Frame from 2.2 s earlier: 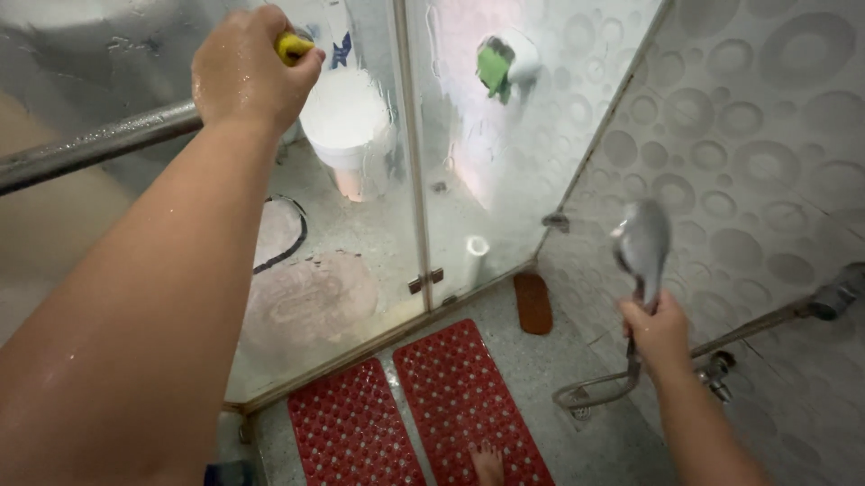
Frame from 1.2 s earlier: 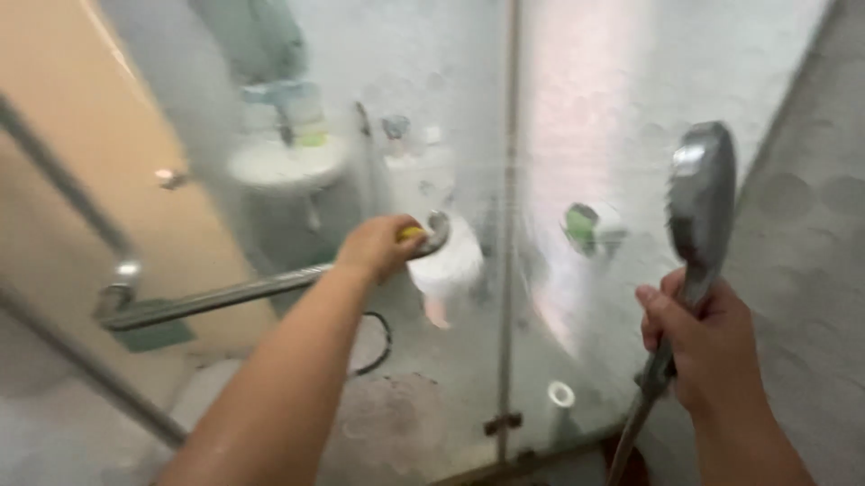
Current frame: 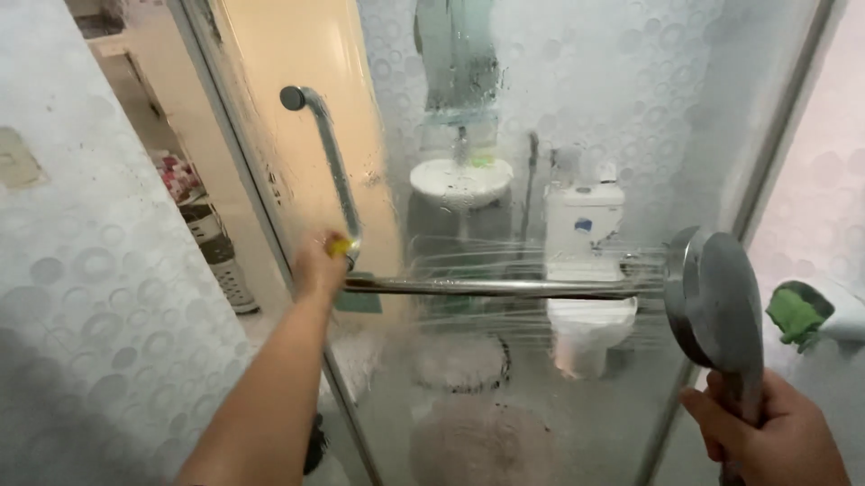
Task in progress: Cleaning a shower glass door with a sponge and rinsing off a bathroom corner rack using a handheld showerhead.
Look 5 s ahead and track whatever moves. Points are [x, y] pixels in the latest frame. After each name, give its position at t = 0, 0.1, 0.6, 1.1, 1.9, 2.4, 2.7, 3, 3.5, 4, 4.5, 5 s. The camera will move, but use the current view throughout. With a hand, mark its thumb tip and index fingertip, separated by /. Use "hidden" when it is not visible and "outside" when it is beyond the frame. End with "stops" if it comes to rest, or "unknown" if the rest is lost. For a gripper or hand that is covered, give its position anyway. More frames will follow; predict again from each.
yellow sponge: [338, 247] [356, 267] [435, 278] [593, 288] [377, 272] [414, 420] [474, 469] [476, 474] outside outside outside outside
chrome handheld showerhead: [716, 304] [717, 304] [810, 329] outside [692, 334] [658, 437] [642, 461] [604, 436] [553, 477] [521, 462] outside outside
left hand: [336, 254]/[334, 242] [351, 275]/[356, 264] [424, 292]/[427, 280] [658, 286]/[655, 291] [370, 278]/[367, 273] [408, 415]/[408, 408] [462, 466]/[464, 456] [464, 477]/[466, 464] outside outside outside outside
right hand: [693, 394]/[718, 398] [688, 396]/[713, 399] [754, 419]/[783, 435] [803, 427]/[829, 439] [653, 420]/[676, 435] outside outside outside outside outside outside outside

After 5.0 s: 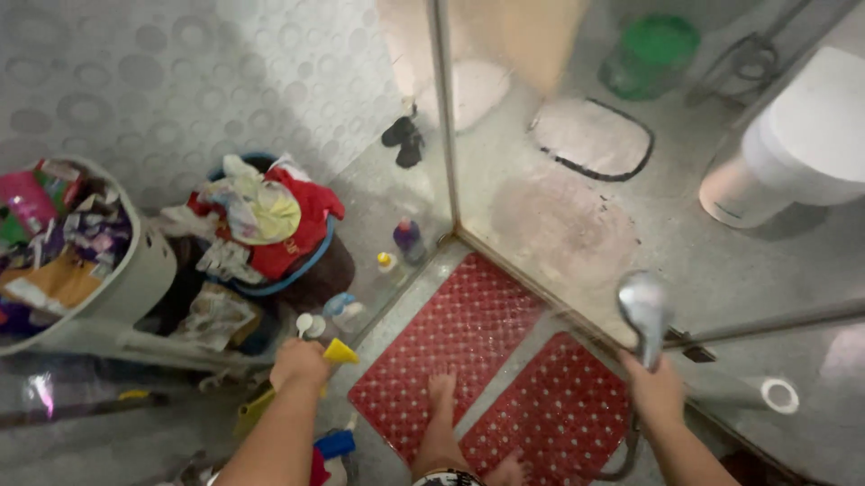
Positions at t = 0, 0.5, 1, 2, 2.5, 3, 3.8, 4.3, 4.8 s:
yellow sponge: [338, 352] [361, 346] [417, 293] [487, 273] [579, 339] [691, 474] outside outside outside
chrome handheld showerhead: [643, 305] [742, 378] outside outside outside outside outside outside [306, 380]
left hand: [327, 361]/[324, 349] [351, 346]/[344, 337] [404, 295]/[402, 287] [478, 269]/[481, 264] [570, 332]/[575, 324] [677, 461]/[671, 452] outside outside outside
right hand: [621, 355]/[633, 365] [709, 423]/[718, 440] outside outside outside outside outside outside [326, 380]/[323, 366]

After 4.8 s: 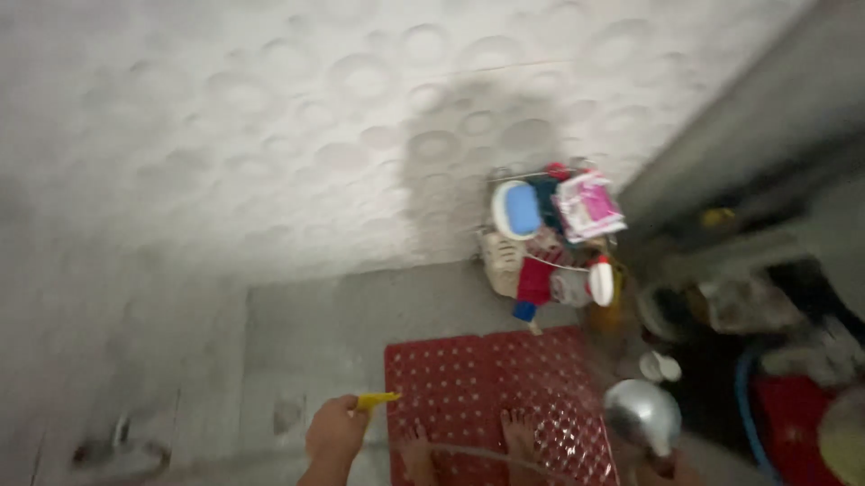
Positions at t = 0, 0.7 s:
yellow sponge: [374, 400] [391, 340]
chrome handheld showerhead: [642, 417] [766, 484]
left hand: [357, 411]/[352, 399] [383, 345]/[370, 339]
right hand: [636, 441]/[649, 441] [698, 485]/outside

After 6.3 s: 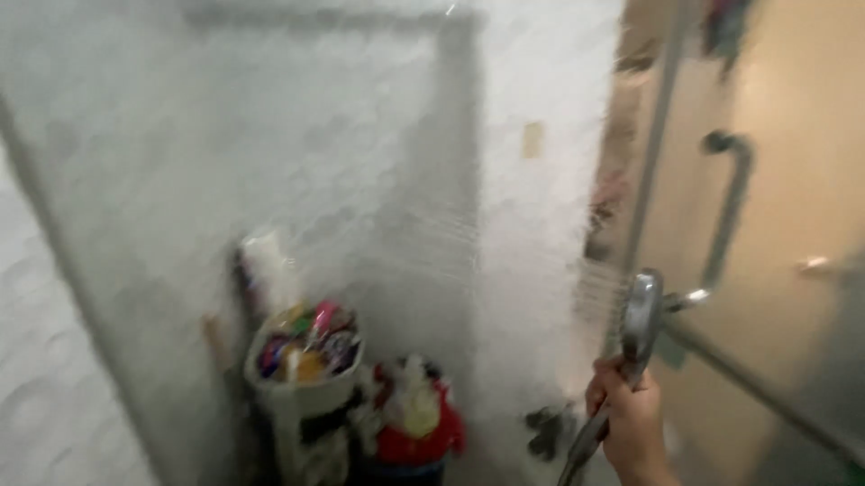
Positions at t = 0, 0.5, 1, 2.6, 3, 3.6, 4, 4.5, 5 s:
chrome handheld showerhead: [642, 317] [608, 409] outside hidden outside outside outside outside outside
right hand: [605, 361]/[608, 365] [565, 451]/[579, 463] outside outside outside outside outside outside outside

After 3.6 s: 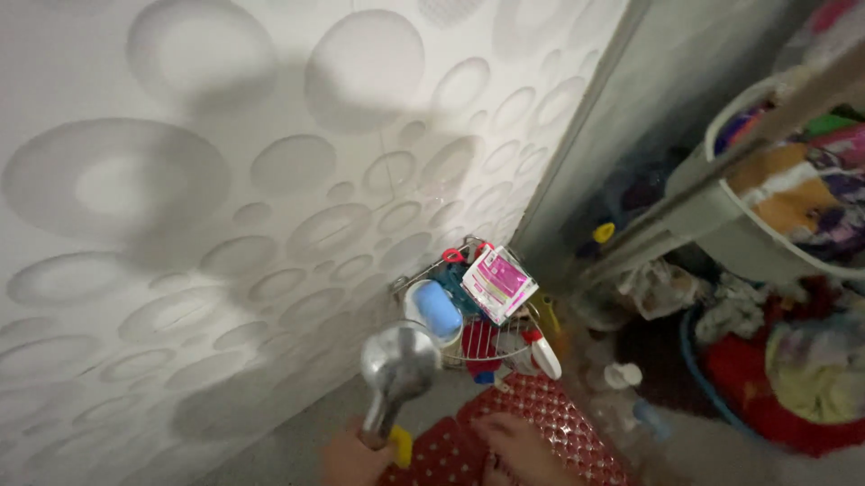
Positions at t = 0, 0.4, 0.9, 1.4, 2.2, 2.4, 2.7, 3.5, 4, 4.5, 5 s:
yellow sponge: [400, 447] [368, 418] [333, 385] [382, 410] [388, 416] [392, 419] [391, 418] [395, 410] [403, 408] [404, 418] [385, 433]
chrome handheld showerhead: [400, 362] [428, 378] [455, 259] [457, 278] [409, 339] [409, 338] [413, 339] [419, 332] [438, 332] [454, 361] [417, 366]
blue soap bar in white dish: [435, 311] [435, 311] [435, 311] [435, 311] [469, 277] [473, 281] [471, 280] [477, 278] [473, 289] [465, 290] [455, 293]
left hand: [389, 446]/[372, 435] [399, 432]/[395, 418] [330, 378]/[327, 392] [402, 388]/[393, 351] [402, 413]/[391, 400] [409, 414]/[397, 402] [409, 414]/[398, 400] [412, 407]/[400, 396] [419, 412]/[413, 394] [419, 423]/[414, 411] [404, 433]/[399, 404]
right hand: [482, 432]/[476, 430] [398, 414]/[405, 404] [442, 297]/[454, 300] [432, 315]/[443, 318] [439, 283]/[447, 285] [439, 282]/[450, 287] [437, 276]/[448, 284] [445, 295]/[446, 280] [519, 325]/[505, 320] [483, 322]/[478, 287] [450, 329]/[459, 277]

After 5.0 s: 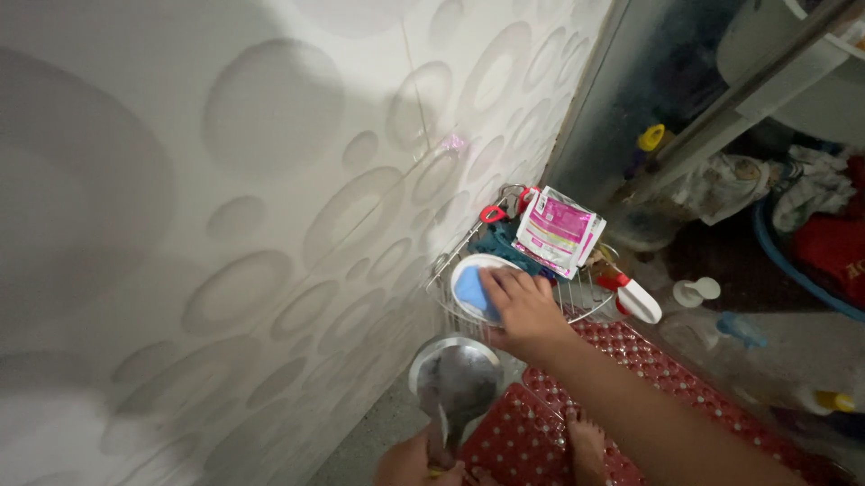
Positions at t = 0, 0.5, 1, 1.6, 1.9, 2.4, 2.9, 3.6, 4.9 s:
yellow sponge: [435, 471] [464, 467] [457, 484] [450, 470] [447, 472] [451, 478] outside outside outside
chrome handheld showerhead: [456, 381] [509, 368] [491, 384] [482, 368] [478, 369] [495, 378] [514, 429] [598, 448] [542, 432]
blue soap bar in white dish: [482, 288] [486, 294] [479, 288] [481, 276] [472, 272] [474, 269] [480, 280] stops
left hand: [459, 468]/[444, 428] [489, 471]/[468, 455] [484, 483]/[465, 464] [475, 470]/[461, 447] [471, 471]/[462, 450] [474, 485]/[462, 465] outside outside outside/[490, 479]
right hand: [487, 334]/[486, 269] [569, 323]/[564, 319] [517, 287]/[520, 272] [505, 264]/[521, 268] [498, 260]/[508, 259] [512, 284]/[488, 244] [519, 336]/[495, 338] [532, 341]/[502, 334] [575, 370]/[560, 373]

